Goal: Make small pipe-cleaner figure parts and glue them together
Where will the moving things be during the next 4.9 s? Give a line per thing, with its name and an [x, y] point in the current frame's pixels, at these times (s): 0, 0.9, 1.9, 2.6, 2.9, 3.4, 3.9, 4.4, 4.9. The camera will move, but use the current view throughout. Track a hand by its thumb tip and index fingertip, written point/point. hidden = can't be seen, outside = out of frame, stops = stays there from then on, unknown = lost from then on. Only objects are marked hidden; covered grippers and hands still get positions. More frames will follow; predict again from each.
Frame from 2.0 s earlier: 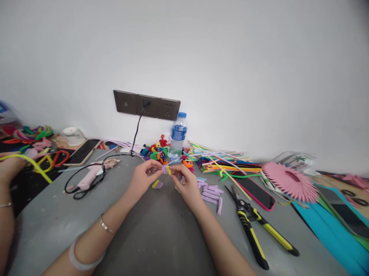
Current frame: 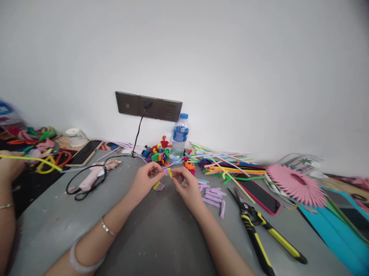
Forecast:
lavender and yellow pipe-cleaner part: [168, 172] [168, 171] [168, 171] [155, 173] [152, 177] stops
left hand: [165, 173]/[161, 173] [168, 172]/[162, 172] [167, 172]/[162, 173] [155, 173]/[146, 172] [152, 177]/[145, 174] [147, 168]/[142, 171] [143, 181]/[139, 180] stops
right hand: [173, 178]/[170, 173] [173, 177]/[170, 172] [173, 178]/[171, 173] [181, 173]/[181, 164] [180, 174]/[179, 166] [180, 175]/[178, 168] [181, 174]/[179, 168] [195, 169]/[200, 158] [205, 163]/[202, 161]

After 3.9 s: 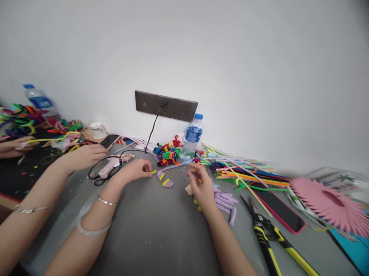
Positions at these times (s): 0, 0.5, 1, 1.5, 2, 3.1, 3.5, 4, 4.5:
short yellow pipe-cleaner piece: [153, 172] [152, 171] [150, 170] [166, 166] [179, 169] [181, 177] [183, 181] [185, 186] [185, 182]
short yellow pipe-cleaner piece: hidden hidden hidden hidden hidden [186, 183] [189, 184] [189, 189] [189, 191]
left hand: [153, 175]/[150, 173] [153, 173]/[150, 174] [153, 173]/[151, 173] [166, 165]/[164, 162] [183, 174]/[180, 172] [181, 178]/[182, 176] [184, 184]/[184, 182] [188, 188]/[181, 192] [189, 187]/[180, 192]
right hand: [191, 173]/[189, 167] [206, 170]/[212, 159] [217, 165]/[213, 162] [199, 171]/[197, 172] [182, 174]/[184, 173] [186, 175]/[187, 178] [190, 175]/[188, 177] [187, 181]/[186, 182] [186, 183]/[186, 183]

